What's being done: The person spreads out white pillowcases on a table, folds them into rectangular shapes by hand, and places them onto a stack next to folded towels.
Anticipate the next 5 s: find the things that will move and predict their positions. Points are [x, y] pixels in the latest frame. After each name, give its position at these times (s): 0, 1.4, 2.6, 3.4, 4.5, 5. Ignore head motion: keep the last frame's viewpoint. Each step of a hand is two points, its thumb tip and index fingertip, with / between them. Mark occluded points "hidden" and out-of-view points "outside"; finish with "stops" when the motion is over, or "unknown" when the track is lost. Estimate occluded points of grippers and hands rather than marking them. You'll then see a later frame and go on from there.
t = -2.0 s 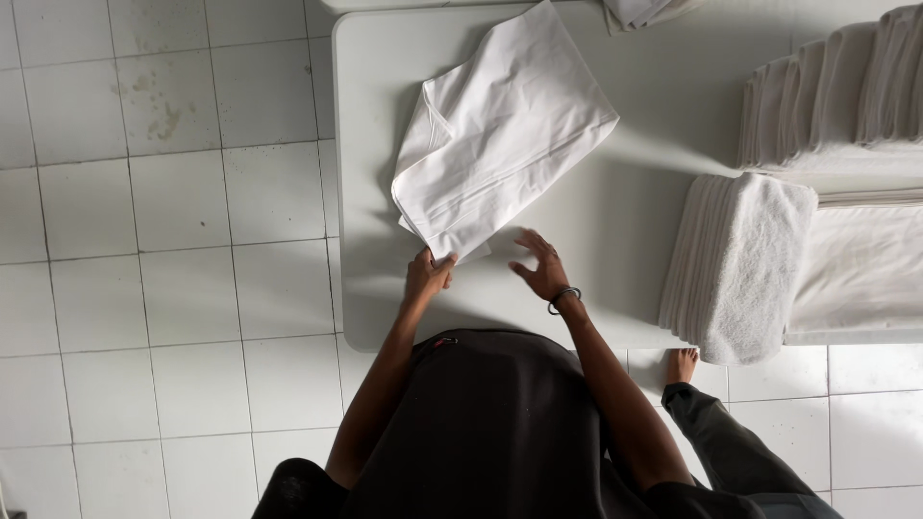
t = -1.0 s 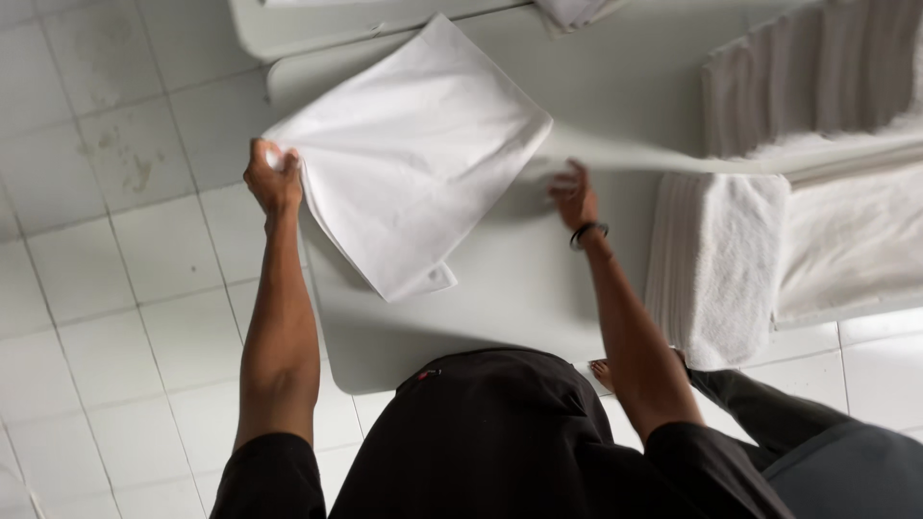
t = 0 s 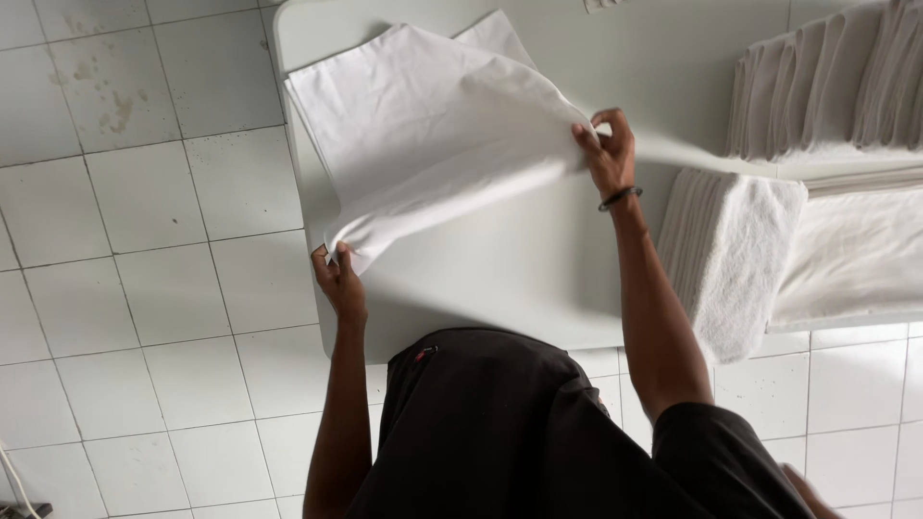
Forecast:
white pillowcase: [433, 133] [455, 211] [455, 187] [444, 192] [448, 219] [449, 225]
left hand: [336, 238]/[333, 242] [375, 300]/[365, 305] [336, 87]/[280, 71] [391, 321]/[367, 293] [374, 347]/[360, 346] [358, 233]/[326, 226]
right hand: [569, 121]/[588, 121] [581, 273]/[587, 269] [580, 93]/[586, 84] [562, 252]/[583, 268] [562, 342]/[564, 359] [554, 223]/[566, 217]

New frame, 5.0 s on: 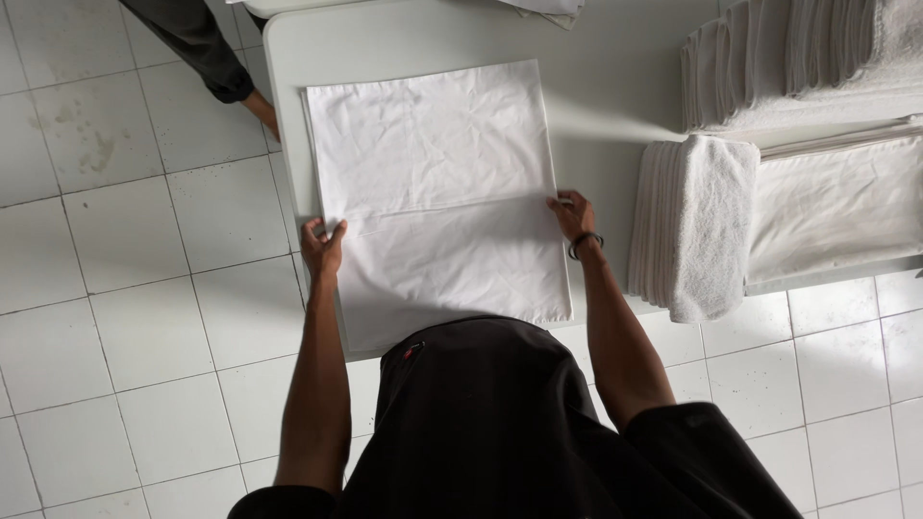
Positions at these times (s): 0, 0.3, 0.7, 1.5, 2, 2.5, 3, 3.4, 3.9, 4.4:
white pillowcase: [440, 206] [444, 199] [442, 192] [458, 214] [466, 231] [467, 232] [470, 230] [468, 226] [466, 223] [468, 230]
left hand: [353, 212]/[321, 212] [343, 199]/[315, 186] [339, 197]/[316, 168] [372, 275]/[351, 272] [374, 287]/[369, 296] [373, 213]/[357, 217] [373, 178]/[360, 190] [356, 164]/[346, 170] [477, 262]/[478, 226] [433, 291]/[417, 247]
right hand: [538, 193]/[549, 191] [547, 182]/[564, 157] [550, 174]/[555, 148] [575, 245]/[578, 247] [575, 268]/[579, 273] [571, 234]/[577, 241] [563, 177]/[571, 185] [561, 158]/[567, 161] [467, 264]/[455, 227] [567, 265]/[577, 238]

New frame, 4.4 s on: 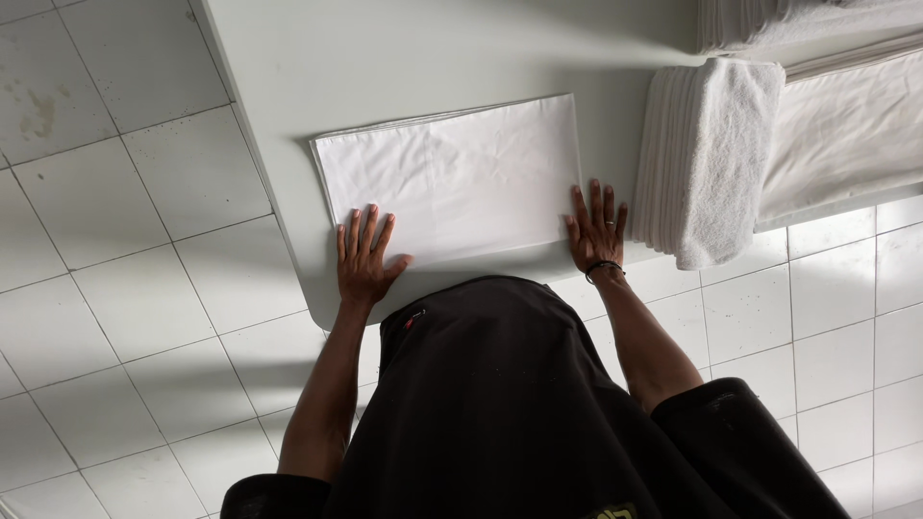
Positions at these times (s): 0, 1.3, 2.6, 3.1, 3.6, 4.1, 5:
white pillowcase: [453, 186] [464, 183] [647, 366] outside outside outside outside
left hand: [421, 259]/[399, 212] [384, 246]/[330, 245] [514, 270]/[503, 229] outside/[916, 168] [837, 180]/[853, 152] [806, 204]/[837, 168] [805, 262]/[857, 192]
right hand: [563, 217]/[572, 185] [555, 216]/[593, 188] [777, 383]/[766, 379] outside outside outside outside

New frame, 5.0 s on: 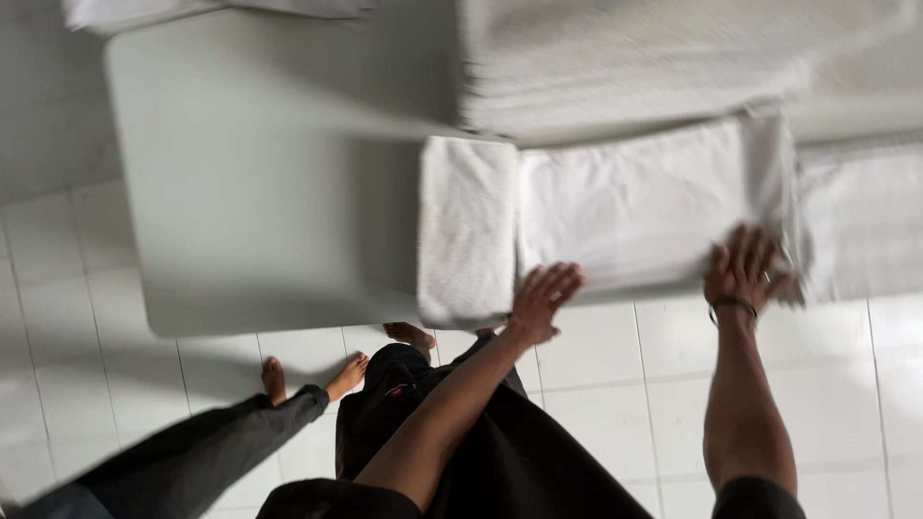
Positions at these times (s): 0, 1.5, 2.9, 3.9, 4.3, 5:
white pillowcase: [646, 209] [503, 212] stops
white pillowcase: hidden outside [142, 121] [185, 187] [137, 166] [63, 163]
left hand: [572, 342]/[597, 274] [217, 299]/[176, 249] [220, 277]/[196, 247] [199, 275]/[192, 256] [105, 244]/[97, 245] outside
right hand: [721, 244]/[748, 222] [259, 198]/[258, 199] [140, 224]/[144, 227] [260, 213]/[276, 212] [221, 117]/[237, 121] [207, 180]/[236, 133]

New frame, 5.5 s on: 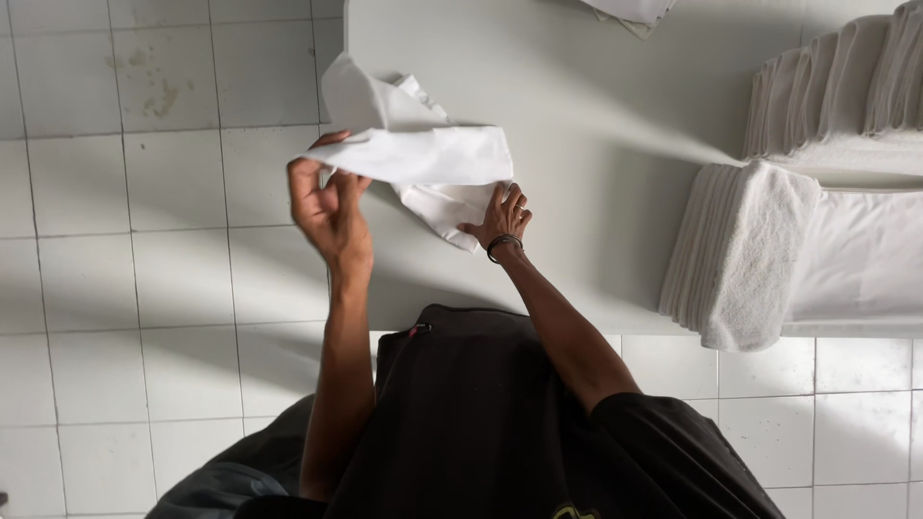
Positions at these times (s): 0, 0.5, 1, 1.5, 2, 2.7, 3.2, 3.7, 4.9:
white pillowcase: [415, 156] [415, 178] [492, 111] [486, 150] [510, 145] [500, 164] [500, 166] [492, 171] [493, 167]
left hand: [346, 172]/[335, 168] [201, 224]/[188, 233] [203, 218]/[208, 238] [259, 236]/[252, 250] [344, 244]/[328, 260] [484, 258]/[474, 230] [478, 219]/[479, 224] [452, 255]/[446, 257] [480, 218]/[477, 210]
right hand: [453, 236]/[499, 185] [616, 191]/[622, 201] [803, 69]/[802, 67] [671, 147]/[711, 145] [513, 206]/[506, 212] [493, 234]/[486, 241] [518, 237]/[519, 218] [592, 237]/[611, 238] [487, 226]/[489, 218]

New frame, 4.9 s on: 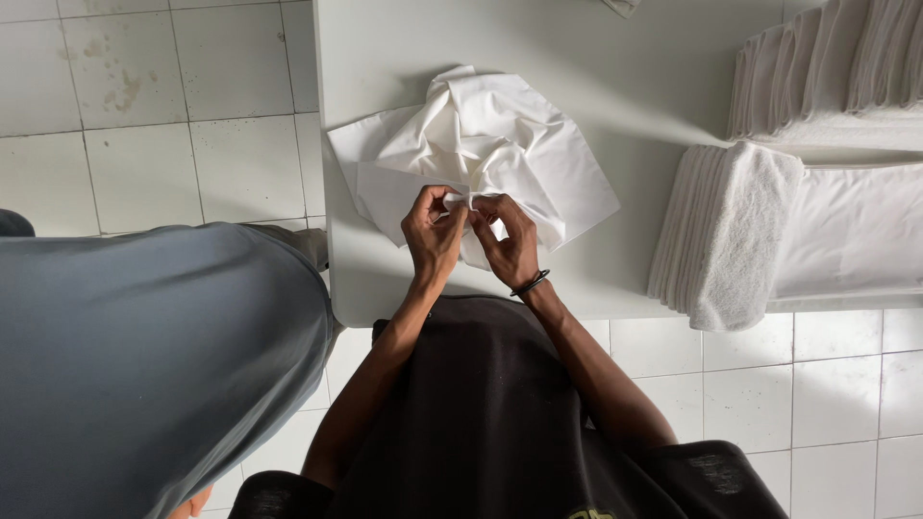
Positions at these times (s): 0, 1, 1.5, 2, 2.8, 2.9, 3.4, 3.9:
white pillowcase: [473, 159] [484, 164] [488, 165] [483, 166] [492, 152] stops
left hand: [462, 212]/[459, 205] [408, 150]/[409, 147] [364, 161]/[355, 139] [437, 229]/[443, 218] [530, 236]/[512, 225] [525, 227]/[516, 222] [515, 218]/[515, 197] [516, 222]/[516, 211]
right hand: [469, 221]/[472, 213] [574, 218]/[579, 203] [612, 239]/[611, 239] [589, 232]/[593, 223] [511, 241]/[516, 235] [516, 235]/[515, 233] [521, 224]/[526, 221] [528, 221]/[537, 218]

